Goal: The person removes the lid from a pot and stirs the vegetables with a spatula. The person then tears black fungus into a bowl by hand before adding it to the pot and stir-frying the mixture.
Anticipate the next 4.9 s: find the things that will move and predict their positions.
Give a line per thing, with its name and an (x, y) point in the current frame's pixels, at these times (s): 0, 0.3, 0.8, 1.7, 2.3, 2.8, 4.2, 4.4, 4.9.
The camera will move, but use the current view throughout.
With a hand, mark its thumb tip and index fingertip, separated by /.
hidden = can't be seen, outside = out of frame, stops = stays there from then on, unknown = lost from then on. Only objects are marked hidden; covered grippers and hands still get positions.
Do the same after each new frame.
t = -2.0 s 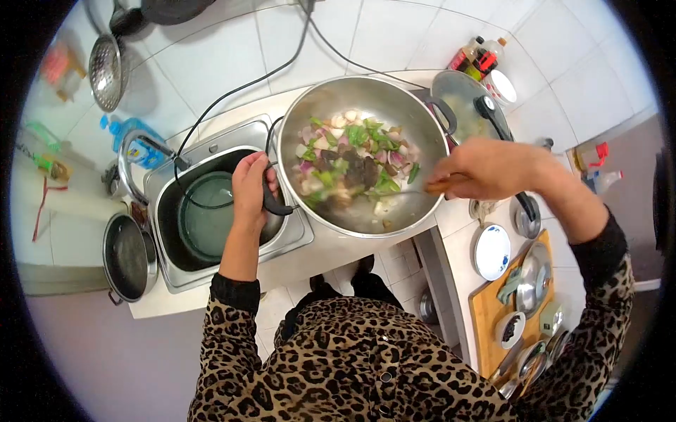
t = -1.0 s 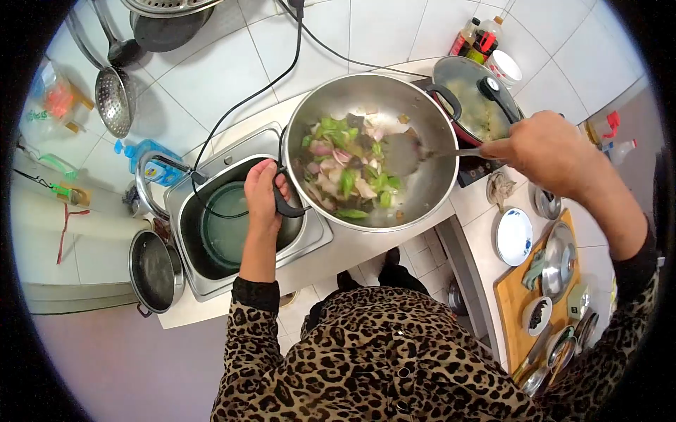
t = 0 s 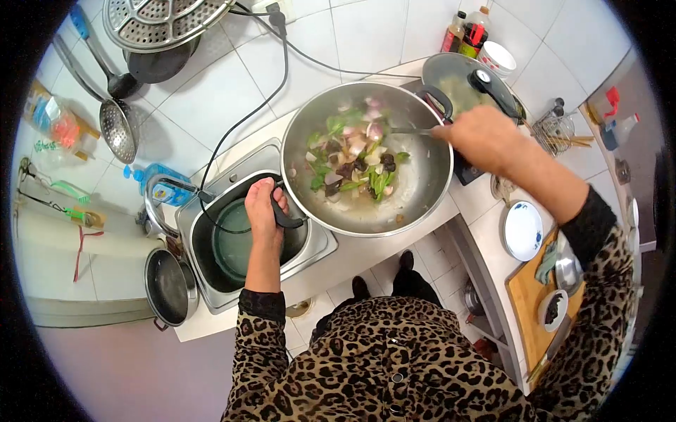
metal spatula with wooden handle: (414, 131) (460, 129) (418, 184) (430, 194) (439, 196) (436, 187) (401, 165) (414, 140) (431, 182)
left hand: (269, 178)/(272, 182) (269, 179)/(273, 182) (267, 171)/(262, 166) (333, 184)/(328, 175) (367, 181)/(361, 175) (340, 163)/(345, 158) (268, 187)/(270, 181) stops
right hand: (467, 142)/(458, 141) (510, 137)/(496, 128) (464, 195)/(448, 184) (479, 213)/(464, 197) (484, 216)/(472, 201) (485, 204)/(471, 191) (454, 185)/(442, 178) (458, 168)/(446, 159) (478, 207)/(468, 190)

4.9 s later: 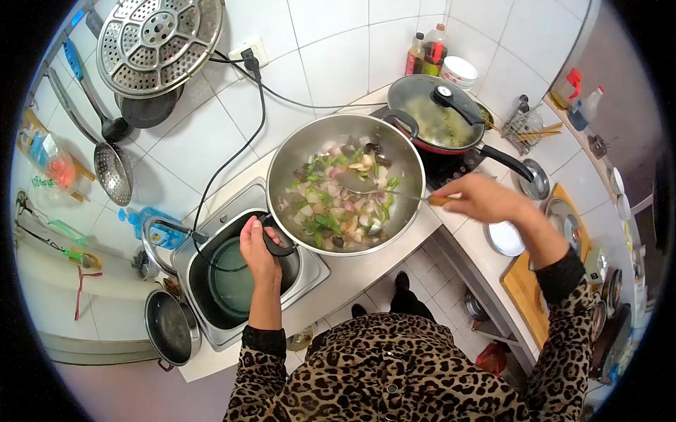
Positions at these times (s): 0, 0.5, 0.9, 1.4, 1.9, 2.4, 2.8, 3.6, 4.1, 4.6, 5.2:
metal spatula with wooden handle: (401, 194) (409, 163) (359, 206) (377, 195) (402, 211) (416, 235) (379, 206) (362, 239) (316, 231) (282, 231) (276, 221)
left hand: (257, 222)/(257, 217) (256, 222)/(257, 218) (257, 223)/(256, 217) (258, 222)/(258, 217) (276, 256)/(271, 242) (420, 249)/(425, 243) (397, 244)/(385, 235) (365, 264)/(360, 271) (326, 266)/(325, 268) (291, 270)/(289, 264) (283, 258)/(284, 249)
right hand: (448, 209)/(437, 196) (458, 178)/(449, 170) (415, 206)/(398, 198) (433, 191)/(415, 183) (459, 234)/(448, 223) (485, 267)/(467, 258) (577, 235)/(580, 228) (575, 228)/(578, 230) (583, 205)/(581, 210) (452, 148)/(449, 141) (372, 183)/(372, 180)

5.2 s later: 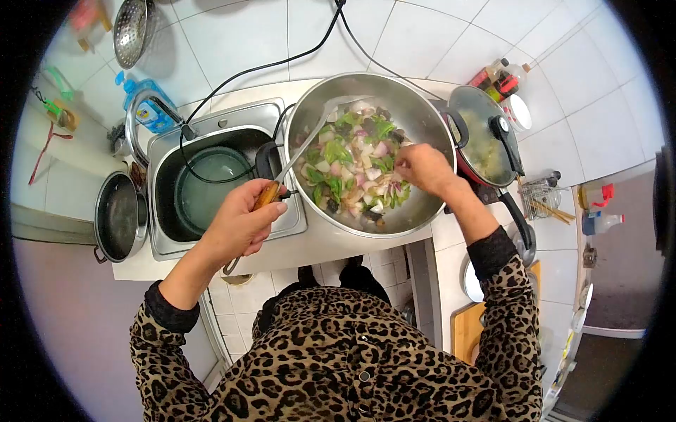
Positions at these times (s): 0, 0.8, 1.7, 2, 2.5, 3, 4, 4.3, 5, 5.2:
metal spatula with wooden handle: (294, 159) (296, 154) (343, 155) (352, 166) (354, 181) (357, 176) (372, 199) (381, 199) (390, 203) (390, 203)
pale onion piece: hidden (374, 174) (484, 389) hidden hidden hidden hidden hidden hidden hidden
left hand: (283, 206)/(287, 194) (285, 201)/(288, 189) (324, 208)/(330, 197) (340, 219)/(342, 212) (355, 215)/(350, 218) (360, 211)/(355, 215) (365, 251)/(353, 236) (392, 248)/(382, 243) (428, 283)/(425, 278) (454, 285)/(451, 283)
right hand: (402, 168)/(403, 165) (375, 171)/(376, 168) (479, 376)/(486, 347) outside (524, 390)/(518, 380) (487, 370)/(483, 364) (475, 292)/(472, 276) (479, 292)/(468, 280) (534, 311)/(539, 310) (536, 311)/(537, 311)

